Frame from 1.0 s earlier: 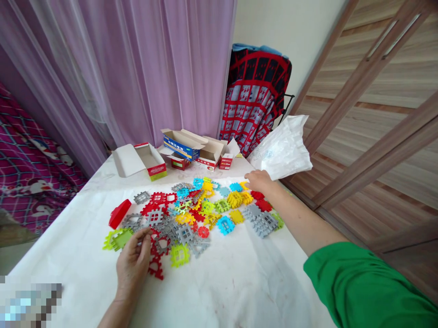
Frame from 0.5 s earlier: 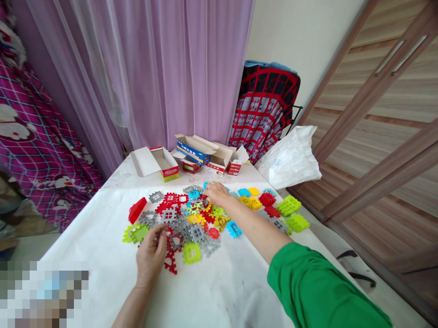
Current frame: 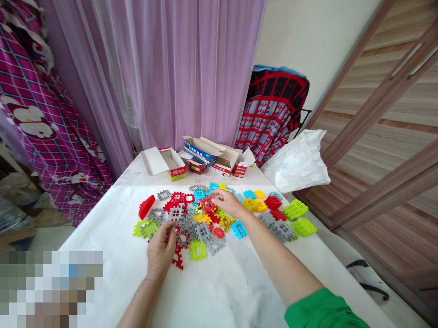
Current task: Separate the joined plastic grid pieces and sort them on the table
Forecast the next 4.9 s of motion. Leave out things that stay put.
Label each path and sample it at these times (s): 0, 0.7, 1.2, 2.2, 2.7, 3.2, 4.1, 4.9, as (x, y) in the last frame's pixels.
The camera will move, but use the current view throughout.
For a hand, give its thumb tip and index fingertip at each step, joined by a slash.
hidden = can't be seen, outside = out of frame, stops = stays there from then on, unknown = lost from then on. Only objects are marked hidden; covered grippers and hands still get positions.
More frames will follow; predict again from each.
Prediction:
red square grid piece: (208, 205) (191, 227) (196, 232) (270, 190) (271, 197) (271, 198) stops
left hand: (173, 229)/(173, 224) (188, 234)/(183, 234) (188, 235)/(186, 237) (189, 240)/(188, 239) (186, 240)/(185, 238) (186, 237)/(185, 236) unknown
right hand: (210, 200)/(207, 196) (200, 224)/(195, 216) (200, 227)/(195, 224) (275, 198)/(268, 188) (279, 203)/(273, 193) (270, 198)/(264, 189) (221, 235)/(218, 232) (229, 230)/(222, 228)

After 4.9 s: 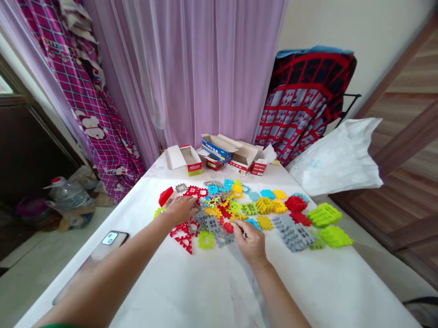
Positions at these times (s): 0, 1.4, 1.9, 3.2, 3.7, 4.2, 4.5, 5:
gray square frame piece: hidden (224, 233) (226, 233) (268, 220) (310, 228) (307, 228) (306, 229) (302, 232)
left hand: (197, 206)/(198, 200) (198, 226)/(193, 214) (198, 223)/(191, 211) (192, 220)/(187, 209) stops
right hand: (237, 224)/(231, 222) (229, 232)/(223, 231) (231, 229)/(226, 227) (259, 223)/(270, 211) (302, 230)/(321, 218) (301, 233)/(316, 216) (302, 234)/(316, 217) (228, 227)/(224, 222)

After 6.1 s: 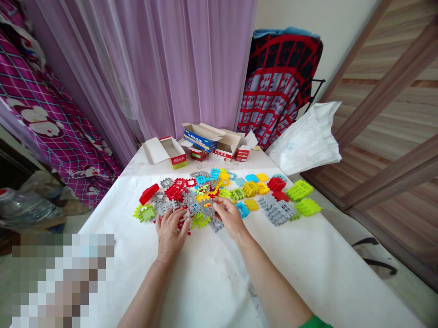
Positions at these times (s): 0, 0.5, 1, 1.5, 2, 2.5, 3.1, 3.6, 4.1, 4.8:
gray square frame piece: (209, 209) (200, 220) (202, 217) (201, 218) (208, 215) (290, 203) (288, 206) (286, 209) stops
gray square frame piece: hidden hidden hidden (192, 231) (191, 230) (190, 231) (187, 232) (188, 232) (189, 224) (198, 221)
left hand: (188, 219)/(187, 213) (191, 223)/(192, 218) (195, 226)/(194, 215) (193, 223)/(191, 222) (191, 221)/(190, 221) (190, 220)/(188, 215) (178, 218)/(177, 213) (164, 215)/(167, 211) (175, 215)/(177, 213) (192, 221)/(191, 228)
right hand: (213, 203)/(213, 202) (206, 213)/(201, 212) (208, 209)/(207, 204) (203, 224)/(202, 210) (209, 223)/(209, 207) (294, 211)/(299, 199) (292, 208)/(295, 198) (195, 238)/(193, 231) (193, 224)/(192, 227) (202, 229)/(205, 214)

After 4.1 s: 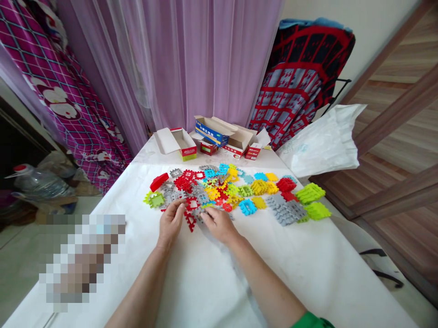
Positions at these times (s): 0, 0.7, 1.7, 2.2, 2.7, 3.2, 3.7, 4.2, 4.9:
gray square frame piece: (196, 214) (206, 212) (303, 204) (297, 205) stops
gray square frame piece: hidden hidden hidden hidden hidden hidden (177, 197) (186, 200) (203, 207)
left hand: (185, 204)/(186, 202) (201, 211)/(199, 218) (206, 215)/(204, 217) (207, 215)/(204, 217) (201, 210)/(199, 213) (183, 202)/(184, 208) (176, 204)/(173, 197) (189, 204)/(192, 201) (202, 204)/(199, 203)
right hand: (201, 214)/(199, 217) (210, 219)/(213, 206) (304, 210)/(312, 202) (298, 211)/(302, 202) (253, 213)/(245, 212) (209, 218)/(206, 222) (214, 215)/(209, 216) (218, 212)/(213, 213) (222, 211)/(217, 209)

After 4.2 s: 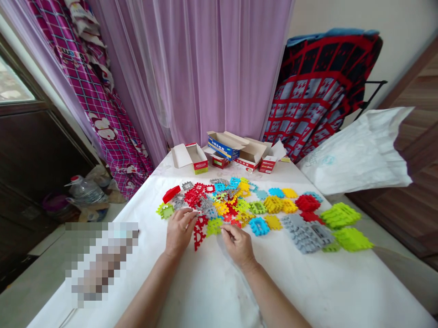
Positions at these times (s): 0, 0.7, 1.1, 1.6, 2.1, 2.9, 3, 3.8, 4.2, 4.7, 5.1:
gray square frame piece: (194, 213) (209, 221) (218, 225) (223, 236) (228, 230) hidden hidden (265, 217) (331, 225) (321, 228) (319, 229)
left hand: (196, 217)/(199, 214) (207, 218)/(206, 217) (210, 222)/(212, 223) (220, 245)/(220, 233) (222, 238)/(221, 233) (176, 214)/(177, 211) stops
right hand: (224, 229)/(219, 229) (228, 227)/(224, 225) (218, 231)/(218, 225) (233, 224)/(225, 219) (239, 223)/(232, 219) (207, 229)/(215, 220) (205, 226)/(214, 218) (268, 229)/(273, 214) (333, 236)/(341, 222) (325, 238)/(330, 224) (319, 239)/(330, 221)

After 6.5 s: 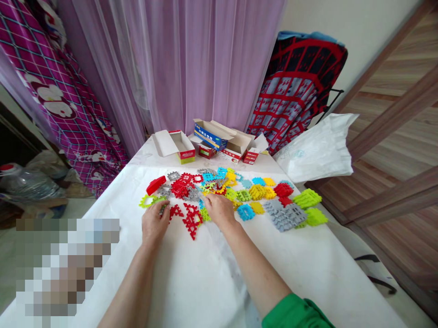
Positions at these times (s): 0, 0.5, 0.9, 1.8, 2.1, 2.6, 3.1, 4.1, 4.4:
gray four-hole grid piece: (204, 200) (238, 229) (237, 230) (262, 225) stops
gray lattice grid piece: hidden (195, 194) (195, 194) (195, 194) (195, 194) (192, 194) (218, 220) (221, 226) (222, 227)
right hand: (207, 198)/(206, 202) (242, 220)/(236, 222) (236, 237)/(243, 229) (264, 233)/(268, 227) (228, 221)/(226, 218) (195, 196)/(191, 196) (222, 212)/(218, 215) (217, 234)/(227, 223) (220, 236)/(225, 222)

